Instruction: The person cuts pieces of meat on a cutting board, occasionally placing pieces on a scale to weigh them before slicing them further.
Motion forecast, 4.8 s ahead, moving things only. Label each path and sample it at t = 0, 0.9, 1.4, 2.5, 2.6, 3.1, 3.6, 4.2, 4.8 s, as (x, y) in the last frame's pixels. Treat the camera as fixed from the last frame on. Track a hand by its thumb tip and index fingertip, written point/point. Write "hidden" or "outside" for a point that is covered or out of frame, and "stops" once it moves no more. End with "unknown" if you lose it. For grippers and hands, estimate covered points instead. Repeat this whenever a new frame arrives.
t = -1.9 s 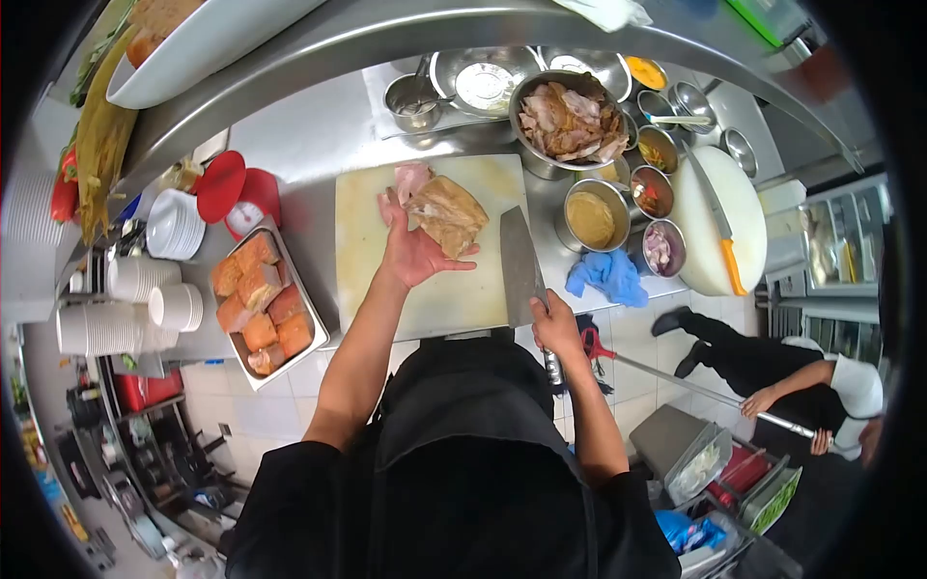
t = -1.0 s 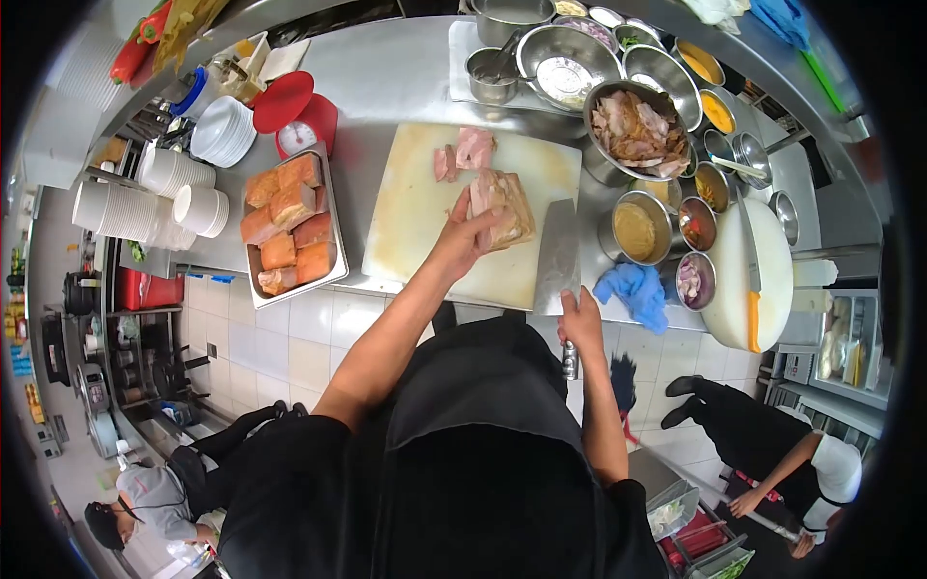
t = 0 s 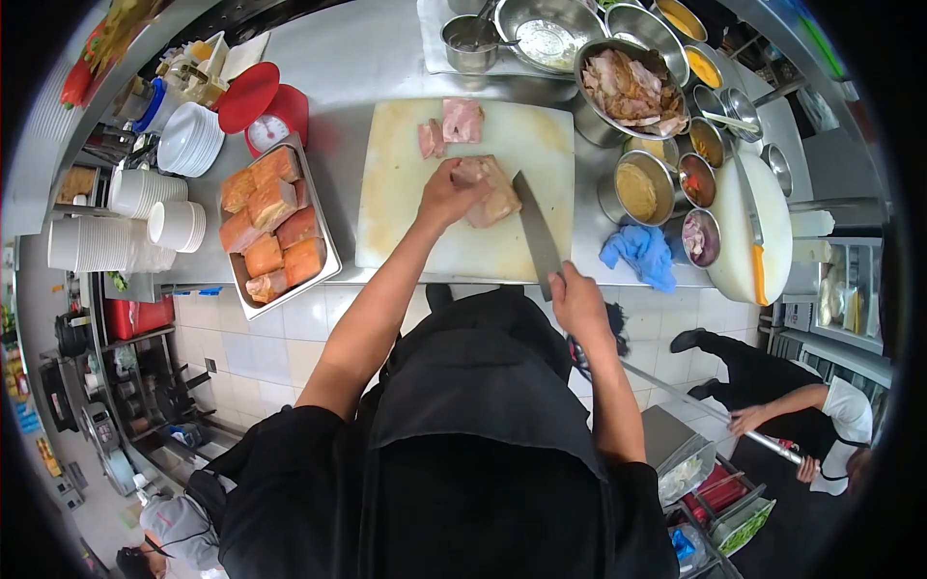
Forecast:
large steel cleaver: (540, 243) (527, 229) (550, 224) (533, 246) (530, 247) (529, 243) (552, 250) (550, 255) (548, 256)
block of pork belly with browned skin: (487, 190) (480, 201) (494, 206) (493, 221) (491, 222) (491, 221) (500, 221) (490, 216) (421, 197)
left hand: (484, 178)/(461, 160) (480, 192)/(465, 166) (489, 203)/(491, 165) (489, 222)/(493, 185) (488, 222)/(492, 186) (487, 222)/(491, 189) (485, 220)/(501, 189) (483, 216)/(470, 175) (394, 189)/(425, 178)
right hand: (556, 271)/(563, 272) (549, 259)/(553, 259) (565, 259)/(570, 259) (555, 280)/(560, 282) (550, 282)/(555, 284) (547, 283)/(554, 284) (564, 283)/(571, 283) (562, 292)/(568, 290) (561, 290)/(568, 287)

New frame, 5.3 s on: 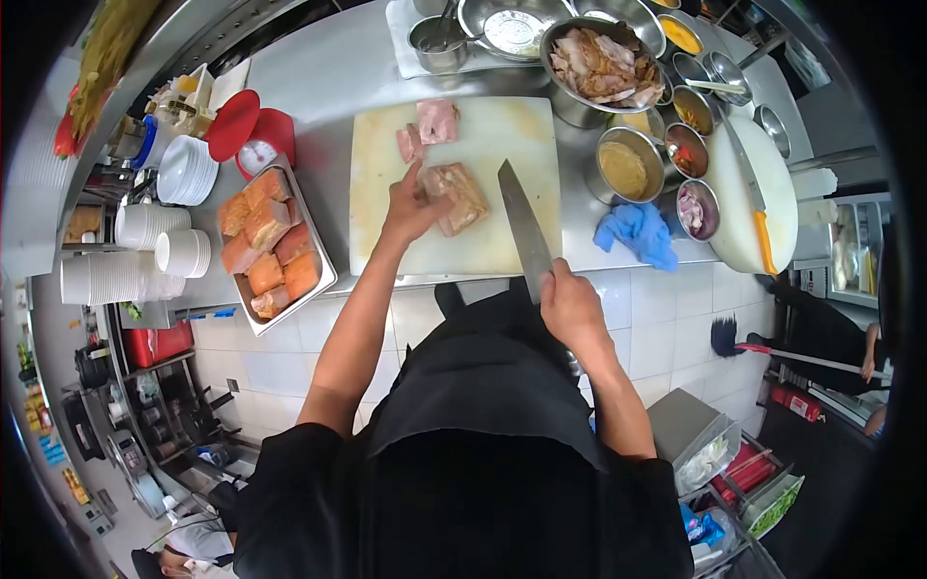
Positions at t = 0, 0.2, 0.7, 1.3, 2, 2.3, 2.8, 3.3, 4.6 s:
large steel cleaver: (527, 237) (524, 246) (490, 203) (493, 219) (477, 204) (498, 178) (481, 221) (490, 223) (462, 213)
block of pork belly with browned skin: (455, 198) (460, 207) (459, 209) (459, 215) (454, 212) (405, 235) (418, 218) (410, 222) (441, 223)
pink strip of pork: hidden hidden hidden hidden hidden (509, 176) (513, 194) stops
left hand: (453, 195)/(430, 161) (459, 210)/(435, 179) (465, 251)/(450, 236) (458, 212)/(459, 184) (453, 216)/(447, 176) (382, 233)/(367, 214) (417, 226)/(396, 173) (407, 215)/(428, 177) (441, 222)/(440, 191)
right hand: (548, 273)/(555, 273) (543, 273)/(550, 273) (510, 237)/(518, 236) (528, 261)/(529, 255) (498, 226)/(503, 221) (523, 226)/(531, 222) (517, 260)/(516, 247) (511, 250)/(521, 244) (490, 246)/(498, 239)

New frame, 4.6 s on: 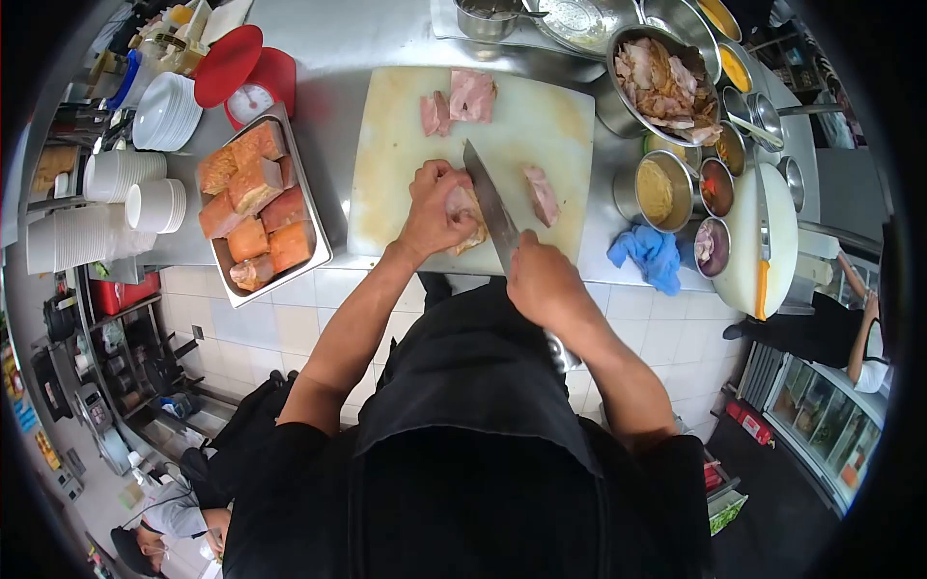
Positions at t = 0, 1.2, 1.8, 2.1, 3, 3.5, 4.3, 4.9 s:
large steel cleaver: (494, 214) (511, 178) (512, 227) stops
block of pork belly with browned skin: (462, 216) (456, 214) (437, 209) (412, 216) (208, 71) (231, 63) (234, 67) (245, 58)
left hand: (462, 213)/(468, 180) (452, 211)/(441, 180) (450, 228)/(413, 176) (400, 238)/(393, 186) (200, 47)/(196, 58) (223, 51)/(212, 50) (231, 44)/(208, 48) (210, 68)/(247, 37)

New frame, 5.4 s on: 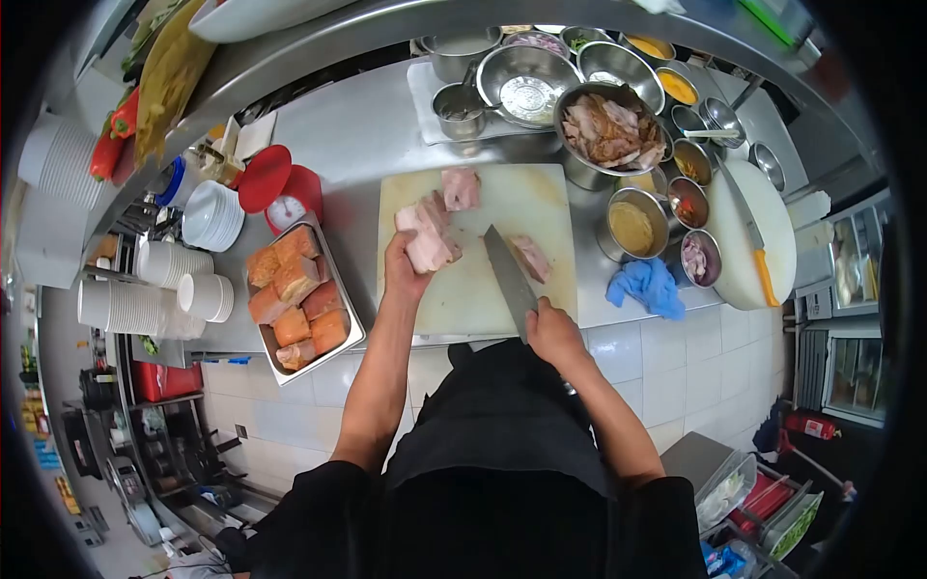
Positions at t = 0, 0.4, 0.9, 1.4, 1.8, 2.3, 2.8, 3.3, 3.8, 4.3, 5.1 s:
large steel cleaver: (514, 287) (514, 286) (512, 290) (513, 301) (515, 303) (511, 298) (498, 287) (494, 288) (480, 278) (479, 286) (484, 286)
block of pork belly with browned skin: (429, 233) (453, 280) (469, 290) (472, 283) (421, 258) (436, 273) (458, 288) (460, 287) (463, 288) (462, 291) (370, 294)
left hand: (409, 227)/(425, 208) (471, 297)/(442, 271) (474, 300)/(448, 268) (479, 309)/(475, 253) (384, 256)/(428, 221) (420, 275)/(432, 251) (462, 299)/(440, 264) (464, 286)/(459, 262) (467, 288)/(462, 266) (464, 288)/(458, 264) (358, 296)/(370, 263)
right hand: (532, 309)/(543, 309) (535, 310)/(542, 310) (538, 323)/(543, 322) (538, 323)/(545, 321) (536, 327)/(543, 325) (534, 325)/(540, 322) (526, 322)/(533, 321) (526, 322)/(533, 320) (511, 312)/(511, 305) (506, 316)/(507, 308) (500, 303)/(499, 306)

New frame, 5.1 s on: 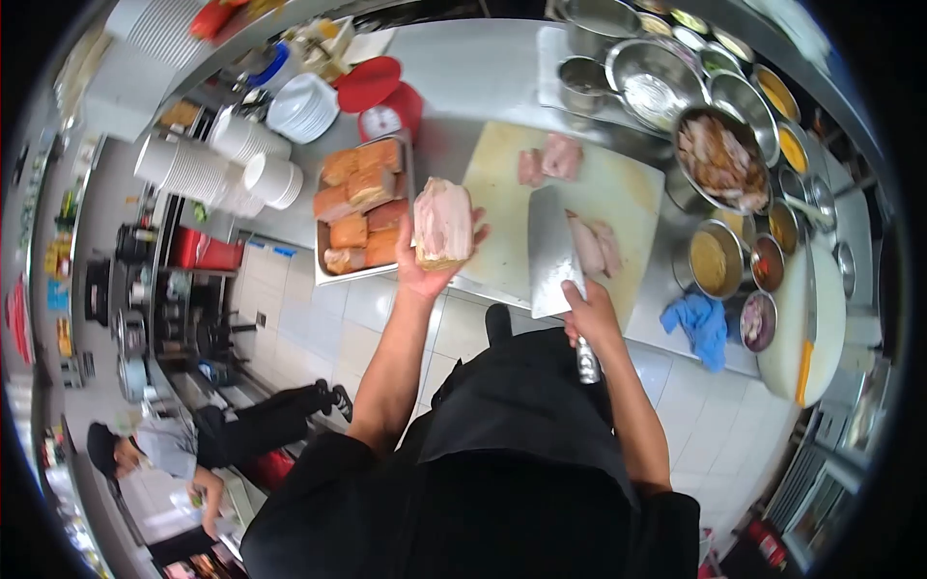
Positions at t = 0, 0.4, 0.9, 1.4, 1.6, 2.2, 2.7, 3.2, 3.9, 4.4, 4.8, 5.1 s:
large steel cleaver: (555, 258) (544, 268) (545, 272) (541, 268) (542, 267) (542, 264) (546, 261) (555, 267) (532, 224) (519, 230) (530, 263) (526, 249)
block of pork belly with browned skin: (443, 223) (443, 219) (381, 84) (370, 82) (370, 86) (370, 82) (458, 168) (495, 237) (513, 263) stops
left hand: (430, 220)/(453, 193) (426, 221)/(446, 192) (389, 81)/(363, 66) (380, 66)/(350, 52) (376, 66)/(347, 53) (380, 74)/(354, 60) (429, 158)/(475, 146) (497, 244)/(507, 181) (511, 274)/(512, 244) stops
right hand: (564, 279)/(562, 283) (563, 292)/(573, 295) (555, 304)/(571, 301) (546, 307)/(561, 304) (547, 304)/(562, 300) (548, 300)/(565, 296) (552, 299)/(570, 290) (563, 298)/(574, 293) (551, 279)/(558, 271) (539, 282)/(547, 280) (556, 322)/(562, 310) (550, 301)/(556, 288)

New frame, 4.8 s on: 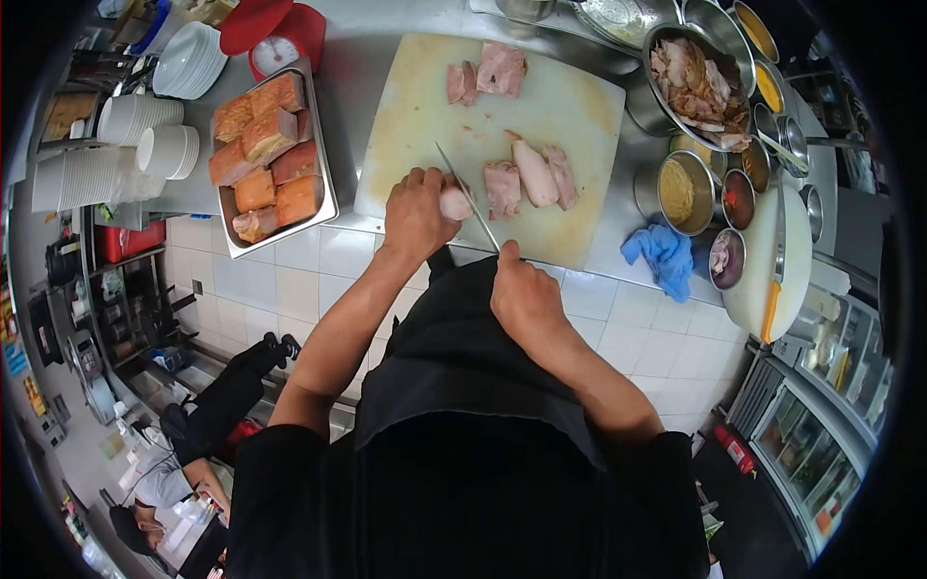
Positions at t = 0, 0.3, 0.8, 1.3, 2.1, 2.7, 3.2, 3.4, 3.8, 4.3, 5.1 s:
large steel cleaver: (471, 203) (463, 184) (483, 195) (463, 166) (460, 190) (474, 159) (467, 188) stops
block of pork belly with browned skin: (452, 203) (450, 198) (406, 156) (419, 178) (425, 179) (415, 180) (377, 151) (298, 104) (244, 7) (255, 5) (247, 14)
left hand: (450, 205)/(441, 182) (445, 210)/(438, 181) (396, 152)/(374, 125) (414, 188)/(403, 145) (427, 190)/(425, 154) (418, 192)/(406, 156) (355, 153)/(372, 143) (260, 107)/(304, 73) (251, 11)/outside (270, 2)/outside (256, 11)/(212, 1)
right hand: (509, 272)/(514, 256) (499, 244)/(504, 227) (510, 228)/(520, 216) (488, 222)/(499, 210) (505, 247)/(505, 231) (500, 206)/(511, 194) (488, 229)/(500, 219) (485, 226)/(500, 217) (481, 230)/(498, 218) stops

